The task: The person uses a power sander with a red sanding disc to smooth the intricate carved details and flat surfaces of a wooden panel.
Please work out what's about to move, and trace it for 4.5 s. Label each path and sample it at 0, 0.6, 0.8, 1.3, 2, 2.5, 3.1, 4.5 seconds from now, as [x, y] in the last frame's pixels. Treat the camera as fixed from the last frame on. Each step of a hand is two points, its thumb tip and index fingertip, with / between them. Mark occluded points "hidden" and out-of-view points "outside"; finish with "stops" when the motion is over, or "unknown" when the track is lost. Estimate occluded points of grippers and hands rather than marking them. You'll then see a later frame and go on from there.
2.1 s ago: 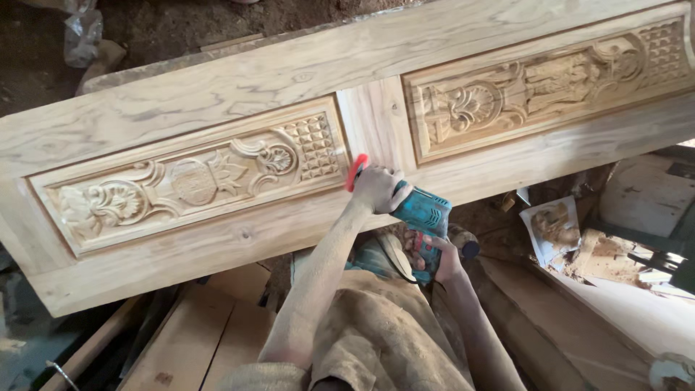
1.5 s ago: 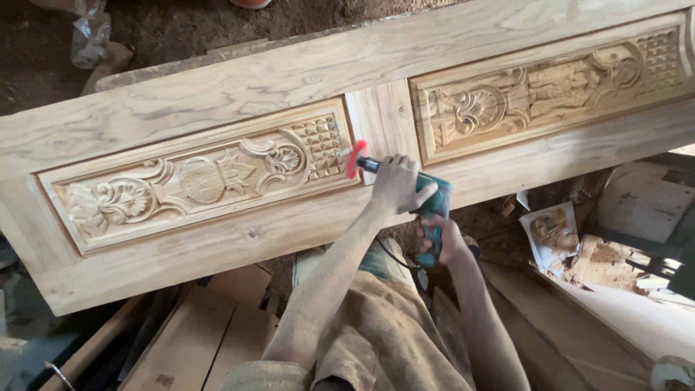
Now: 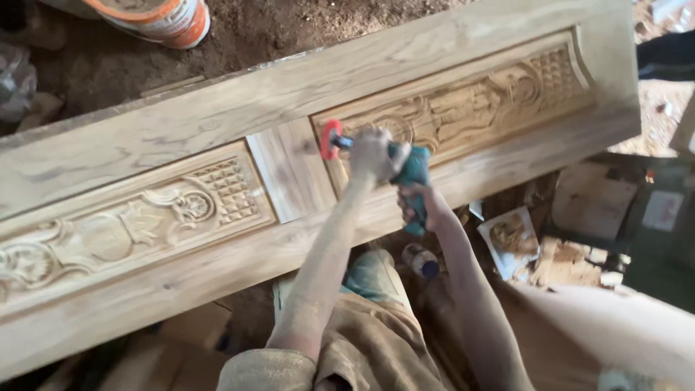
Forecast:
teal power sander with red disc: [397, 165] [412, 213] [438, 208] [406, 233] [432, 230] [416, 226] [416, 226] [386, 176]
left hand: [408, 145]/[388, 140] [424, 198]/[405, 192] [459, 199]/[443, 186] [425, 227]/[410, 214] [452, 222]/[434, 212] [439, 219]/[424, 209] [434, 222]/[420, 211] [399, 160]/[384, 154]
right hand: [406, 191]/[405, 192] [420, 244]/[415, 239] [432, 238]/[425, 238] [396, 266]/[391, 262] [421, 256]/[413, 249] [400, 257]/[394, 255] [402, 254]/[397, 251] [384, 204]/[380, 204]

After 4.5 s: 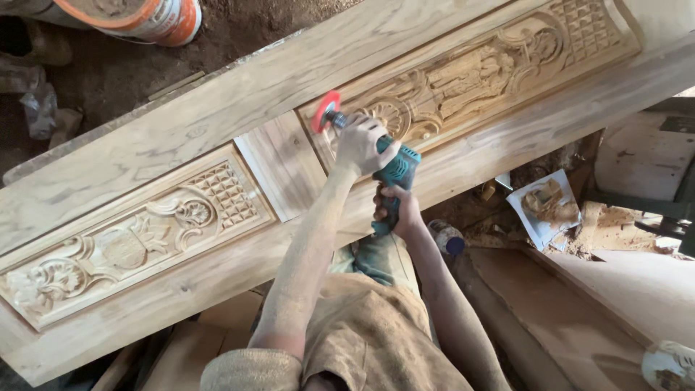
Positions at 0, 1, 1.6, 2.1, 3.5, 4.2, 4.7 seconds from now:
teal power sander with red disc: [388, 161] [403, 171] [402, 185] [408, 185] [401, 161] [405, 161] [428, 157]
left hand: [397, 144]/[383, 139] [416, 155]/[402, 150] [417, 173]/[403, 164] [426, 173]/[412, 164] [418, 144]/[405, 143] [423, 146]/[412, 140] [449, 143]/[437, 136]
right hand: [389, 190]/[385, 190] [401, 198]/[395, 198] [401, 217]/[394, 215] [402, 214]/[396, 211] [392, 187]/[387, 188] [394, 188]/[390, 187] [415, 183]/[411, 184]

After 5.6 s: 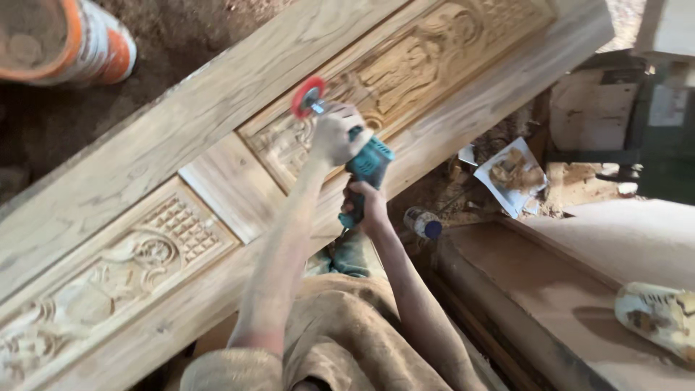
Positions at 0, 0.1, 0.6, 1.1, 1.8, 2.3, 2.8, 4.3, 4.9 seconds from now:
teal power sander with red disc: [359, 154] [352, 160] [377, 177] [362, 166] [350, 165] [340, 164] [354, 170] [356, 200] [336, 212]
left hand: [368, 132]/[361, 131] [359, 136]/[354, 134] [396, 160]/[389, 164] [379, 151]/[365, 155] [360, 150]/[349, 154] [351, 142]/[344, 146] [363, 153]/[360, 160] [363, 182]/[359, 185] [343, 196]/[340, 200]
right hand: [354, 187]/[352, 186] [349, 196]/[347, 195] [390, 215]/[395, 199] [385, 200]/[388, 187] [381, 195]/[384, 185] [373, 188]/[375, 178] [378, 199]/[382, 190] [378, 226]/[382, 222] [364, 235]/[370, 230]

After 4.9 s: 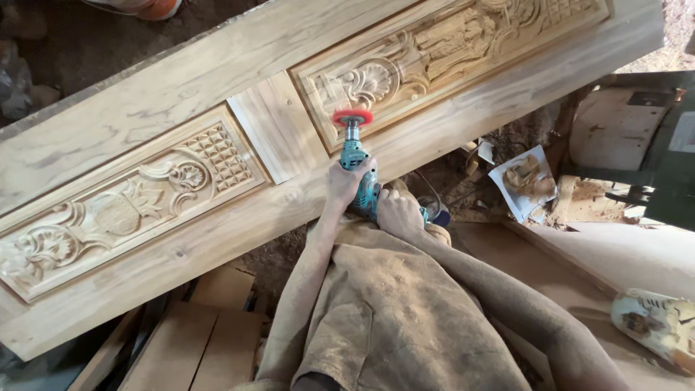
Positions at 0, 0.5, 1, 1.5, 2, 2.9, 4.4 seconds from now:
teal power sander with red disc: [362, 176] [387, 166] [405, 150] [394, 158] [428, 145] [438, 136] [433, 129]
left hand: [373, 159]/[368, 164] [400, 144]/[383, 148] [412, 123]/[402, 130] [394, 138]/[390, 148] [440, 123]/[430, 134] [452, 108]/[429, 115] [456, 106]/[442, 120]
right hand: [385, 203]/[390, 199] [409, 191]/[413, 188] [432, 163]/[442, 164] [424, 174]/[427, 167] [452, 167]/[458, 163] [455, 157]/[463, 158] [449, 159]/[452, 151]

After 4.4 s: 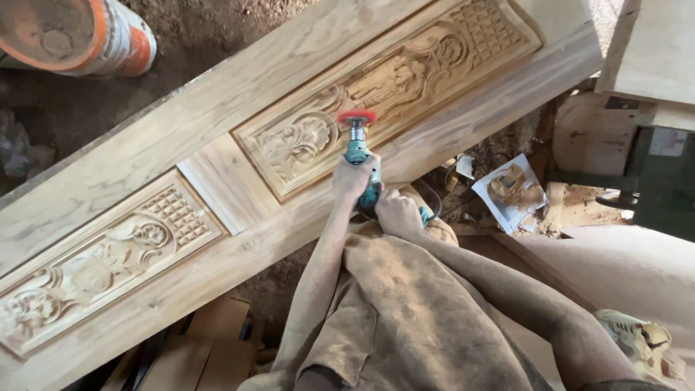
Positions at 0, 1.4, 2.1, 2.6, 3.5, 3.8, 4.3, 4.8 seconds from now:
teal power sander with red disc: [365, 176] [373, 183] [377, 186] [427, 149] [419, 159] [452, 147] [424, 160] [399, 176]
left hand: [378, 158]/[372, 167] [378, 161]/[373, 170] [376, 163]/[363, 170] [428, 128]/[427, 136] [419, 136]/[410, 142] [456, 123]/[440, 132] [421, 135]/[414, 142] [395, 151]/[390, 159]
right hand: [385, 203]/[390, 194] [403, 206]/[406, 191] [410, 202]/[406, 185] [463, 174]/[463, 162] [456, 184]/[454, 173] [487, 172]/[485, 158] [458, 185]/[460, 181] [431, 197]/[432, 187]

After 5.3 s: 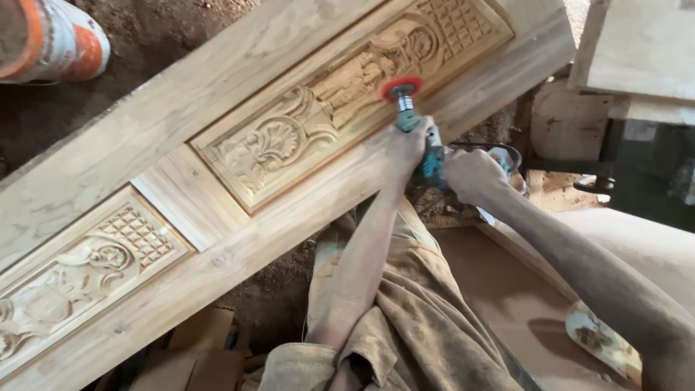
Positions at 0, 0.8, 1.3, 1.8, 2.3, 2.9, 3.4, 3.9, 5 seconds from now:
teal power sander with red disc: [425, 143] [364, 167] [388, 155] [336, 173] [355, 159] [359, 177] [356, 202] [353, 194] [341, 162]
left hand: [428, 118]/[418, 127] [366, 142]/[350, 149] [396, 131]/[376, 136] [336, 150]/[324, 154] [360, 131]/[340, 136] [365, 152]/[349, 156] [369, 181]/[347, 180] [372, 182]/[330, 175] [357, 142]/[330, 143]
right hand: [461, 182]/[454, 160] [397, 199]/[396, 179] [424, 189]/[418, 168] [373, 204]/[370, 189] [391, 189]/[390, 175] [392, 211]/[393, 203] [383, 236]/[389, 225] [382, 238]/[385, 225] [379, 198]/[382, 186]

